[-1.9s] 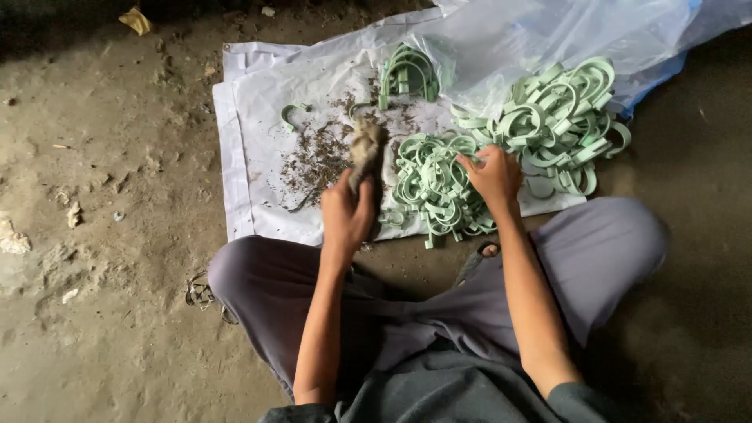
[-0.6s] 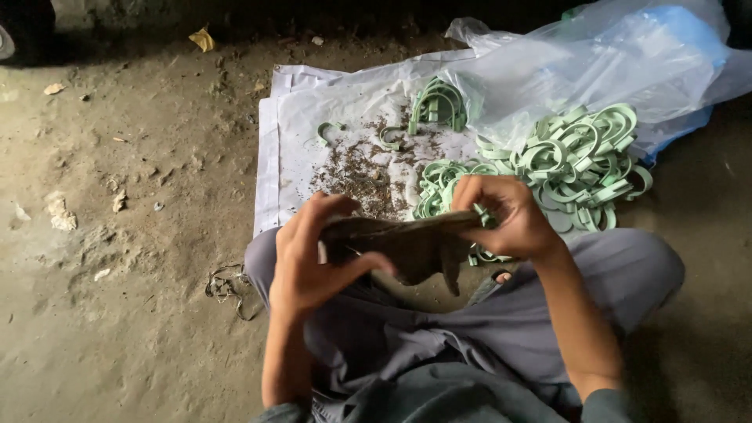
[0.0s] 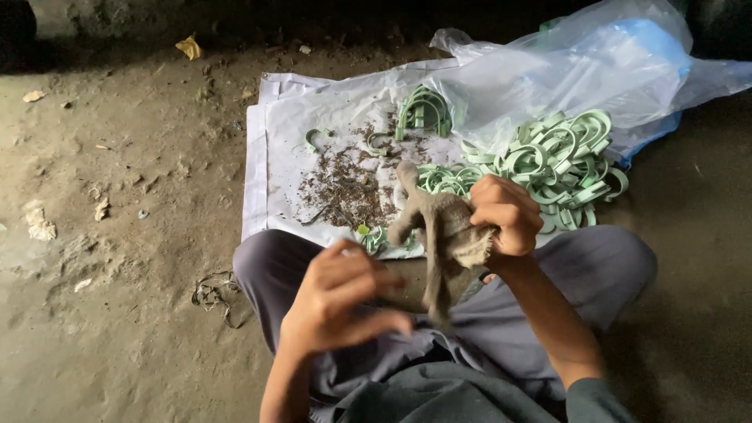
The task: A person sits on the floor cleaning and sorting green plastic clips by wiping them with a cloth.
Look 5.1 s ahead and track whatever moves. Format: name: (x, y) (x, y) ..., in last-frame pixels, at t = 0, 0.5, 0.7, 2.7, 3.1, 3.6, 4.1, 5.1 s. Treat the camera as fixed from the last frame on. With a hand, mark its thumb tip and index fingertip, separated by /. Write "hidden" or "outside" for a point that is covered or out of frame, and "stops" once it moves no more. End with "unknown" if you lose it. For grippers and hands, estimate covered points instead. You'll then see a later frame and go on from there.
dirty brown cloth glove: (444, 229) (442, 248) (436, 253) hidden (543, 214) (456, 182) (425, 213) (450, 175)
curved green plastic clip: (374, 141) (374, 141) (374, 141) (377, 131) (379, 111) (437, 161) (403, 190) (398, 181)
left hand: (416, 334)/(401, 282) (408, 238)/(420, 230) (398, 217)/(407, 221) (391, 142)/(378, 155) (379, 126)/(376, 139) (429, 179)/(440, 191) (409, 199)/(407, 202) (404, 194)/(407, 196)
right hand: (478, 208)/(476, 218) (458, 237)/(448, 223) (449, 247)/(456, 249) unknown

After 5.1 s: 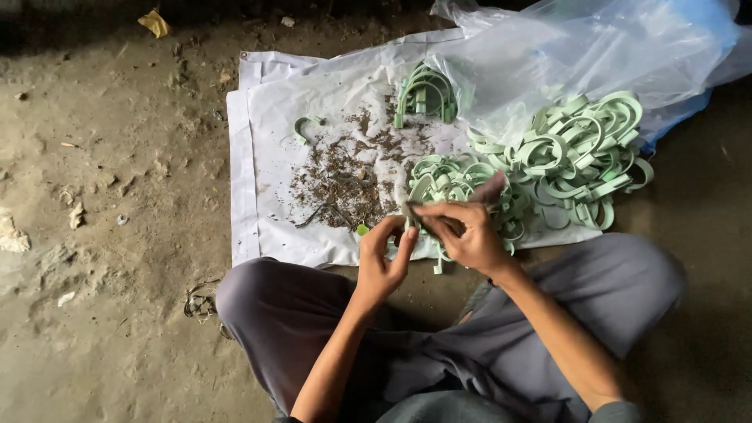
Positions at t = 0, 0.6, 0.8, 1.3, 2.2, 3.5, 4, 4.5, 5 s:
dirty brown cloth glove: (470, 206) (451, 237) (460, 233) (449, 258) (454, 240) (447, 252) (457, 275) (463, 232) (451, 235)
curved green plastic clip: (409, 219) (419, 221) (432, 222) (419, 225) (415, 236) (399, 224) (443, 207) (425, 213) (424, 213)
left hand: (415, 229)/(418, 230) (423, 234)/(424, 243) (429, 242)/(430, 256) (421, 238)/(426, 238) (419, 243)/(416, 249) (413, 232)/(405, 229) (433, 249)/(432, 231) (425, 239)/(430, 244) (430, 247)/(431, 243)
right hand: (423, 215)/(409, 210) (438, 217)/(418, 208) (453, 218)/(436, 190) (431, 216)/(415, 208) (429, 250)/(420, 221) (419, 247)/(417, 238) (459, 209)/(453, 216) (438, 234)/(429, 231) (455, 223)/(445, 221)

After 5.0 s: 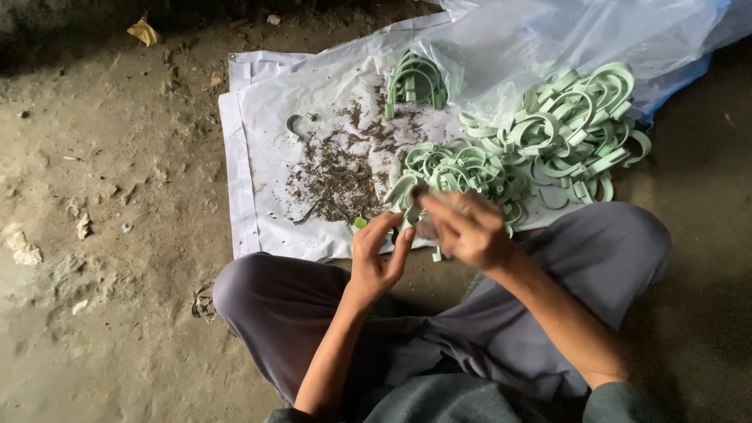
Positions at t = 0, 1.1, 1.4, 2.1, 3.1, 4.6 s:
dirty brown cloth glove: (435, 217) (438, 233) (443, 253) (427, 236) (431, 230) (440, 231)
curved green plastic clip: (405, 197) (404, 216) (400, 205) (386, 193) (363, 204) (406, 210)
left hand: (413, 231)/(415, 227) (409, 230)/(409, 222) (371, 206)/(378, 215) (395, 218)/(397, 213) (402, 221)/(402, 217) (405, 223)/(410, 224)
right hand: (439, 205)/(427, 204) (425, 215)/(413, 212) (432, 204)/(425, 207) (423, 214)/(417, 205) (427, 203)/(416, 202) (437, 217)/(428, 212)

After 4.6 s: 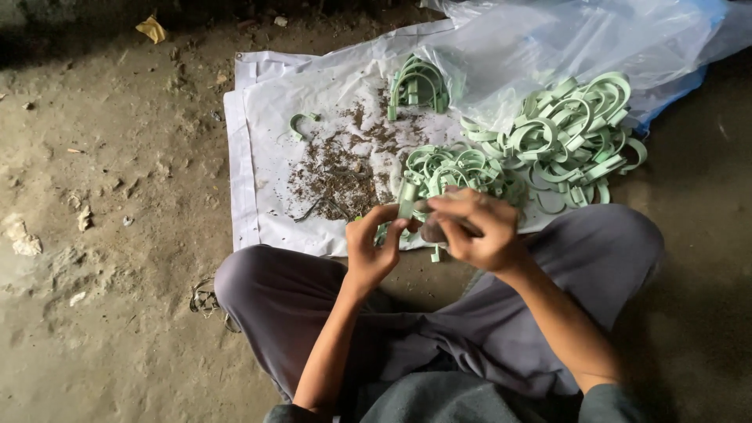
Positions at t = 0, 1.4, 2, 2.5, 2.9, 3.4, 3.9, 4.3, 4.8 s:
dirty brown cloth glove: (439, 223) (450, 231) (429, 233) (451, 193) (430, 233) (435, 241) (432, 258) (493, 179) (425, 242)
curved green plastic clip: (407, 202) (386, 206) (405, 210) (415, 213) (403, 210) (411, 212) (403, 195) (414, 203) (404, 206)
left hand: (406, 215)/(410, 216) (381, 211)/(393, 209) (394, 216)/(402, 213) (407, 214)/(420, 236) (407, 220)/(414, 231) (419, 227)/(413, 238) (409, 222)/(406, 235) (418, 221)/(422, 237) (405, 217)/(414, 222)
right hand: (437, 210)/(428, 204) (441, 197)/(435, 178) (430, 194)/(409, 182) (442, 183)/(426, 183) (413, 193)/(409, 193) (418, 189)/(415, 186) (410, 206)/(409, 202) (427, 174)/(418, 173) (412, 192)/(408, 191)

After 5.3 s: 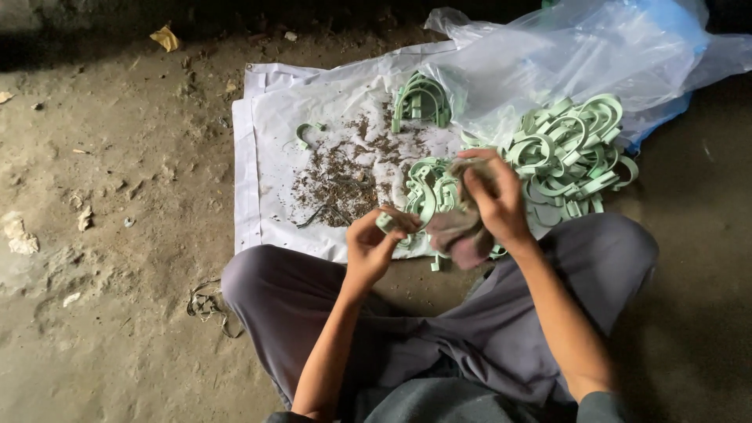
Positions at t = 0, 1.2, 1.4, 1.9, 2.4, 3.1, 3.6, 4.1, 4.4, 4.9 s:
dirty brown cloth glove: (463, 221) (443, 241) (440, 232) (447, 210) (477, 212) (468, 229) (464, 243) (457, 223) (442, 214) (456, 215)
curved green plastic clip: (388, 222) (427, 210) (414, 200) (384, 201) (382, 201) (439, 237) (438, 259) (397, 200) (412, 209) (411, 202)
left hand: (414, 228)/(411, 233) (434, 236)/(421, 209) (423, 226)/(415, 217) (413, 239)/(423, 226) (408, 237)/(419, 230) (418, 243)/(412, 250) (430, 237)/(427, 223) (393, 207)/(388, 216) (411, 224)/(404, 213) (412, 219)/(410, 210)
right hand: (464, 172)/(455, 164) (427, 221)/(429, 229) (431, 212)/(430, 199) (442, 196)/(435, 191) (481, 172)/(478, 168) (442, 213)/(448, 210) (433, 228)/(429, 223) (443, 206)/(449, 189) (431, 199)/(430, 193) (455, 176)/(455, 170)

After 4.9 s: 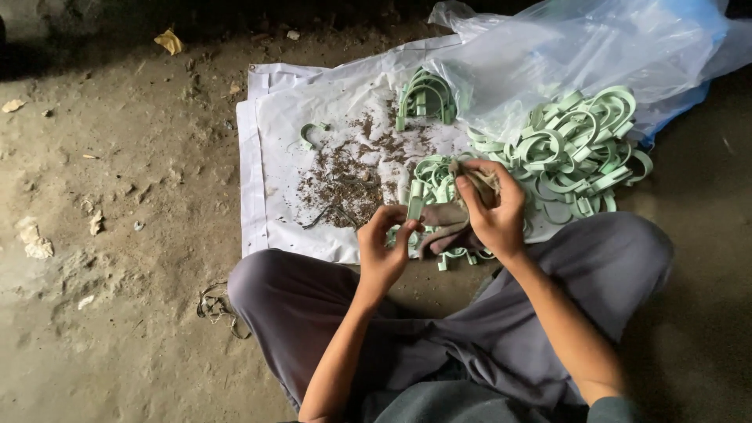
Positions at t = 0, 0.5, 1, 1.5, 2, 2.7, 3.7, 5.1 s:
dirty brown cloth glove: (461, 217) (441, 230) (459, 213) (447, 242) (462, 203) (499, 184) (460, 219) (453, 278)
curved green plastic clip: (415, 204) (380, 197) (386, 196) (435, 233) (440, 216) (421, 211) (432, 230) (440, 214)
left hand: (416, 221)/(413, 212) (401, 218)/(413, 210) (404, 231)/(424, 222) (428, 229)/(430, 230) (438, 231)/(444, 248) (426, 224)/(430, 239) (441, 249)/(431, 249) (453, 258)/(440, 241)
right hand: (459, 178)/(460, 171) (432, 199)/(427, 191) (451, 194)/(450, 191) (429, 207)/(428, 203) (441, 193)/(438, 196) (432, 198)/(430, 198) (461, 182)/(457, 181) (485, 240)/(461, 227)

